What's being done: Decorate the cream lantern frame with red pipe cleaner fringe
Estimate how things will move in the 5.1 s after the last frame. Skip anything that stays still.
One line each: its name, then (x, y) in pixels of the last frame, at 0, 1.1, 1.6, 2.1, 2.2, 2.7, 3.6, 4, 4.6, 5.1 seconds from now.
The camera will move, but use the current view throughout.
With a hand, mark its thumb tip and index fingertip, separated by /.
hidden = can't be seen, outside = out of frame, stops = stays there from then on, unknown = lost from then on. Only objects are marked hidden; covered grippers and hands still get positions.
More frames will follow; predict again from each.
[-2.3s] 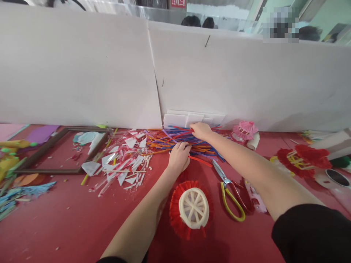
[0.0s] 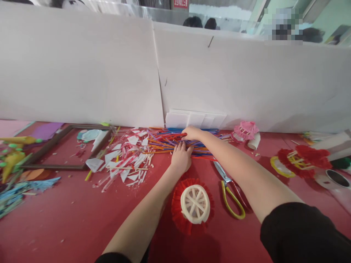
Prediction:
bunch of red pipe cleaners: (180, 136) (178, 135) (177, 134) (179, 111) (181, 107) (201, 73) (167, 137) (145, 135) (143, 132) (144, 132)
single red pipe cleaner: (201, 158) (201, 158) (201, 158) (201, 158) (201, 158) (173, 134) (174, 138) (175, 140) (168, 141) (170, 142)
right hand: (182, 141)/(182, 137) (180, 140)/(180, 136) (179, 137)/(179, 133) (182, 118)/(178, 114) (181, 116)/(179, 113) (191, 81)/(190, 89) (190, 127)/(186, 127) (190, 158)/(182, 144) (188, 148)/(184, 136) (189, 137)/(188, 132)

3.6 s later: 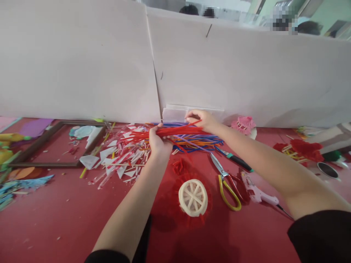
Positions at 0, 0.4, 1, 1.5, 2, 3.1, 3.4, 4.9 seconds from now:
bunch of red pipe cleaners: (163, 132) (141, 130) (138, 128) (139, 128) (142, 127) (168, 121) (179, 127) (210, 168)
single red pipe cleaner: (171, 133) (172, 135) (165, 137) (166, 137) (168, 138) (187, 145) (152, 123) (252, 243)
pile of blue, purple and orange pipe cleaners: (188, 140) (187, 136) (186, 134) (186, 132) (186, 135) stops
left hand: (156, 120)/(161, 120) (143, 122)/(144, 122) (138, 121)/(138, 120) (139, 121)/(139, 121) (143, 122)/(144, 121) (183, 118)/(187, 121) (166, 117)/(170, 119) (207, 236)/(190, 190)
right hand: (188, 122)/(183, 122) (187, 154)/(180, 140) (186, 143)/(181, 132) (186, 133)/(186, 128) (186, 139)/(185, 134) (186, 135)/(182, 123) (200, 126)/(200, 121) (237, 207)/(229, 202)

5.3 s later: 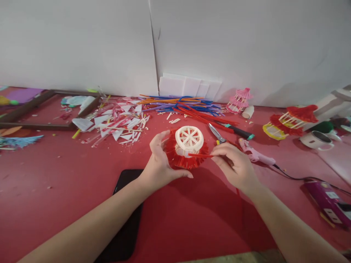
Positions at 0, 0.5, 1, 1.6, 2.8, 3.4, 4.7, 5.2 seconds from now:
cream lantern frame with red fringe: (188, 146) (190, 146) (198, 148) (195, 147) (189, 144) (181, 133) (180, 134) (188, 141)
single red pipe cleaner: (225, 159) (215, 165) hidden hidden (213, 162) (212, 154) (219, 167) (219, 167)
pink hot glue gun: (254, 153) (254, 153) (254, 153) (254, 153) (254, 153) (254, 153) (266, 157) (230, 177)
left hand: (194, 176)/(167, 135) (191, 168)/(177, 139) (192, 167)/(189, 145) (187, 156)/(179, 138) (179, 149)/(179, 140) (188, 154)/(186, 143) (189, 157)/(180, 132) (193, 164)/(181, 141)
right hand: (213, 157)/(209, 158) (208, 164)/(201, 161) (205, 165)/(199, 160) (198, 169)/(191, 166) (218, 164)/(203, 162) (221, 156)/(216, 159) (250, 157)/(249, 155) (224, 174)/(222, 168)

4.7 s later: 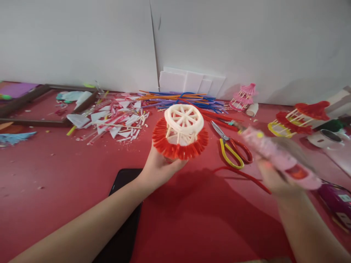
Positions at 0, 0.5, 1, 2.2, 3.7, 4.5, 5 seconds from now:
cream lantern frame with red fringe: (182, 131) (190, 138) (191, 139) (187, 137) (186, 137) (191, 141) (180, 133)
pink hot glue gun: (279, 156) (237, 179) (238, 179) (244, 175) (254, 168) (254, 163) hidden
left hand: (191, 156)/(181, 129) (196, 163)/(183, 139) (202, 167)/(195, 142) (191, 163)/(177, 138) (198, 166)/(189, 129) (199, 170)/(194, 141) (194, 156)/(187, 143)
right hand: (258, 157)/(258, 154) (230, 175)/(228, 169) (232, 176)/(229, 172) (236, 172)/(236, 173) (248, 166)/(248, 174) (247, 161)/(246, 164) unknown

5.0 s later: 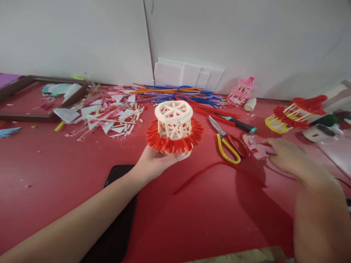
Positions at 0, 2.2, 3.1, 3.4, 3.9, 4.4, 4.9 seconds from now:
cream lantern frame with red fringe: (174, 129) (193, 140) (195, 137) (200, 144) (195, 144) (192, 141) (192, 141)
single red pipe cleaner: (218, 163) (200, 159) (198, 159) (196, 161) (193, 163) (193, 160) (193, 160)
left hand: (189, 153)/(182, 138) (193, 164)/(183, 133) (187, 159)/(186, 136) (190, 159)/(185, 136) (187, 156)/(177, 132) (181, 160)/(179, 151) (167, 143)/(167, 144)

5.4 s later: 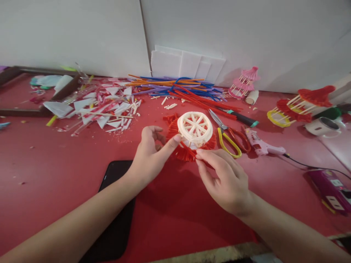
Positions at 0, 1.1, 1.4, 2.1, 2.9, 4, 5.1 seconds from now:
single red pipe cleaner: (194, 153) (195, 153) (196, 154) (199, 155) (200, 150) (199, 148) (197, 152)
left hand: (179, 134)/(163, 134) (190, 145)/(181, 139) (188, 143)/(181, 137) (186, 145)/(179, 135) (186, 143)/(182, 134) (193, 149)/(171, 125) (188, 150)/(173, 119)
right hand: (202, 162)/(196, 152) (204, 161)/(201, 147) (206, 164)/(200, 153) (211, 164)/(203, 157) (215, 155)/(203, 149) (214, 154)/(204, 142) (212, 157)/(203, 148)

